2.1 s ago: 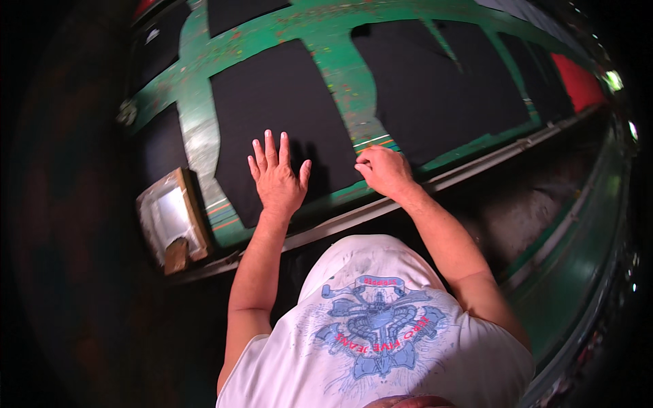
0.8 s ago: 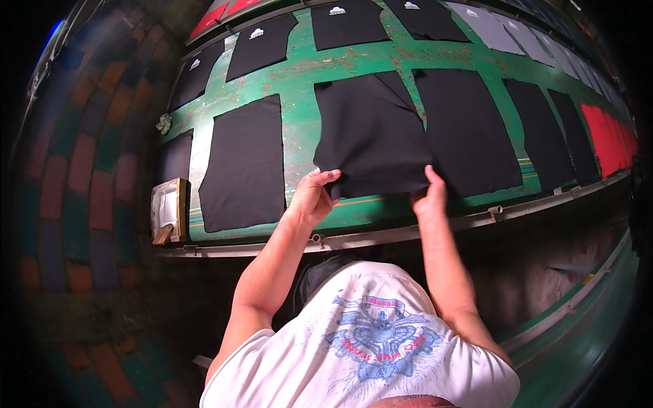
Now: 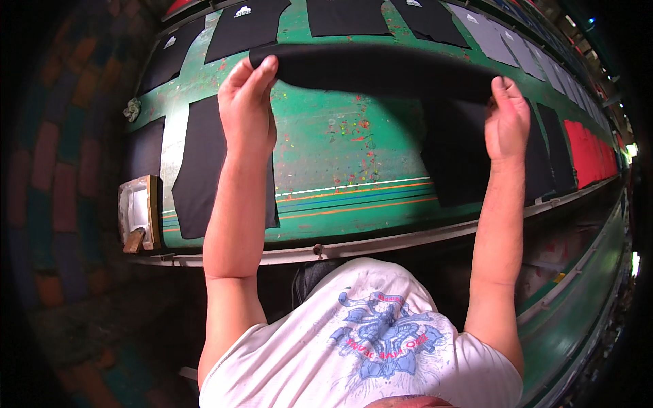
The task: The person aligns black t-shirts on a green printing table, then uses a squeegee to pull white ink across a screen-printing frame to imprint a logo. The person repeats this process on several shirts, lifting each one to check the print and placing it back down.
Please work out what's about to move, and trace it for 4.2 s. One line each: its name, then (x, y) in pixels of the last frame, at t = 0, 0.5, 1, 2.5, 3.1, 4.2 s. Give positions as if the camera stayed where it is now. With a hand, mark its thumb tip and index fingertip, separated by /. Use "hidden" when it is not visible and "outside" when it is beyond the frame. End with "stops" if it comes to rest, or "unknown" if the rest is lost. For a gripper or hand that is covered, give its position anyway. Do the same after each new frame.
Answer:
black fabric shirt panel: (377, 69) (367, 134) (366, 136) (359, 143) (360, 149) (361, 149)
left hand: (271, 66)/(269, 70) (309, 186)/(309, 189) (309, 201)/(302, 199) (307, 216)/(309, 204) (317, 212)/(319, 208) (315, 197)/(314, 193)
right hand: (493, 80)/(490, 81) (427, 176)/(424, 160) (420, 192)/(416, 187) (429, 200)/(427, 190) (411, 201)/(410, 197) (413, 188)/(414, 182)

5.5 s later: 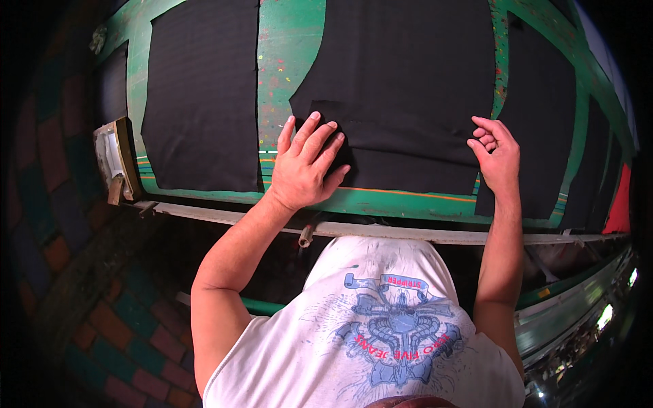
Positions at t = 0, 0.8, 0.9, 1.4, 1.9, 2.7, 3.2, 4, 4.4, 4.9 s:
black fabric shirt panel: (398, 90) (410, 112) (412, 109) (408, 88) (415, 103) (405, 98) (408, 93) (421, 89) stops
black fabric shirt panel: (538, 117) (538, 117) (538, 117) (538, 117) (538, 117) (538, 117) (538, 117) (538, 117) (538, 117) (534, 131)
left hand: (341, 166)/(341, 137) (305, 177)/(310, 177) (294, 178)/(297, 167) (319, 152)/(309, 160) (310, 131)/(296, 145) (304, 159)/(295, 144) (304, 166)/(288, 138) (431, 155)/(433, 116) (435, 160)/(437, 120) (479, 205)/(496, 184)
right hand: (472, 142)/(473, 118) (471, 193)/(471, 180) (473, 196)/(475, 186) (456, 172)/(464, 179) (498, 151)/(495, 166) (464, 176)/(474, 153) (456, 182)/(455, 177) (509, 190)/(512, 185) (539, 217)/(540, 218) (541, 193)/(541, 200)

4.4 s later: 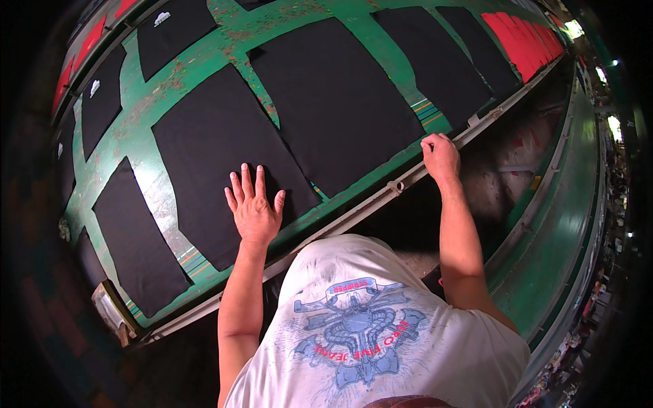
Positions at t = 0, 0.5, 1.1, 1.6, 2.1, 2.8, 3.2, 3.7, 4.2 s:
black fabric shirt panel: (332, 104) (335, 98) (314, 27) (335, 56) (332, 88) (339, 102) stops
left hand: (281, 191)/(258, 167) (347, 188)/(339, 162) (223, 69)/(223, 49) (268, 128)/(264, 110) (303, 164)/(292, 151) (315, 186)/(302, 170) (334, 164)/(315, 138) (356, 81)/(335, 58) (358, 54)/(337, 37)
right hand: (423, 142)/(426, 141) (403, 124)/(411, 129) outside/(407, 1) (408, 49)/(415, 58) (406, 107)/(399, 104) (412, 130)/(410, 126) (415, 122)/(419, 121) (427, 124)/(427, 119) (429, 126)/(429, 121)

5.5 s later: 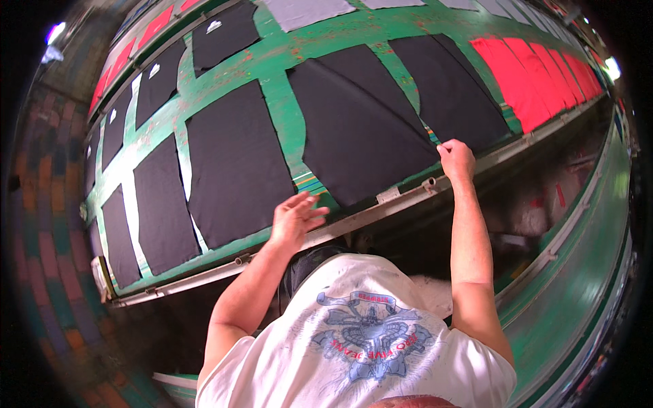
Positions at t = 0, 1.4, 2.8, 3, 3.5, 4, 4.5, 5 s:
black fabric shirt panel: (359, 122) (325, 35) (352, 119) (353, 121) (354, 115) (356, 110) stops
left hand: (309, 197)/(307, 191) (252, 41)/(251, 44) (317, 189)/(300, 180) (321, 195)/(302, 185) (320, 192)/(303, 167) (384, 131)/(365, 107) (384, 129)/(363, 107) (428, 161)/(414, 146)
right hand: (438, 147)/(444, 149) (406, 6)/(398, 7) (421, 144)/(415, 136) (420, 150)/(417, 145) (420, 154)/(421, 149) (430, 157)/(431, 153) (461, 154)/(463, 144) (484, 132)/(486, 121)

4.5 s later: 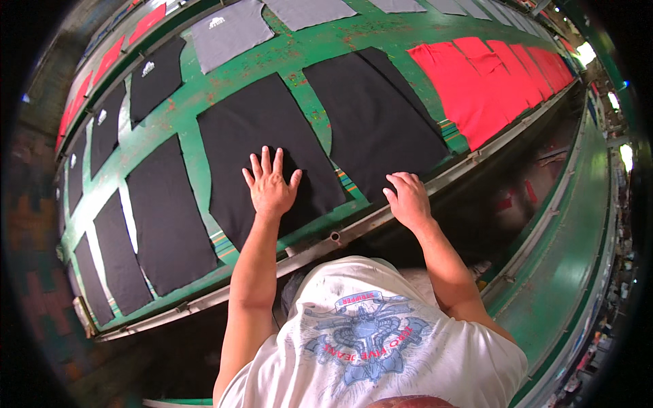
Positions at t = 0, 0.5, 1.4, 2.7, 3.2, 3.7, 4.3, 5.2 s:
black fabric shirt panel: (372, 120) (372, 120) (392, 99) (374, 112) (385, 105) (382, 104) (382, 103) (377, 116)
left hand: (299, 172)/(277, 150) (338, 210)/(325, 192) (380, 193)/(373, 177) (354, 185)/(339, 181) (381, 156)/(371, 147) (399, 158)/(395, 148) (399, 155)/(396, 143) (358, 200)/(334, 183)
right hand: (387, 189)/(390, 176) (420, 156)/(423, 143) (430, 114)/(431, 120) (430, 144)/(424, 137) (428, 142)/(423, 137) (429, 142)/(425, 137) (428, 140)/(424, 136) (436, 142)/(431, 137)

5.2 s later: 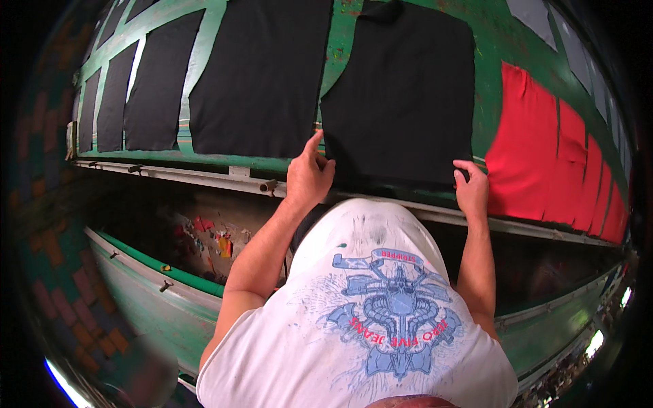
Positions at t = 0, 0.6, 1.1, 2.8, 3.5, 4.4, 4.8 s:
black fabric shirt panel: (403, 97) (403, 106) (404, 106) (413, 96) (403, 106) stops
left hand: (329, 163)/(318, 131) (328, 162)/(316, 132) (325, 169)/(313, 162) (376, 181)/(383, 175) (334, 174)/(323, 153) (328, 179)/(339, 158) (330, 167)/(335, 162)
right hand: (456, 169)/(456, 160) (455, 174)/(456, 168) (457, 179)/(465, 181) (437, 177)/(451, 178) (455, 180)/(472, 186) (457, 179)/(461, 174) (415, 187)/(417, 179)

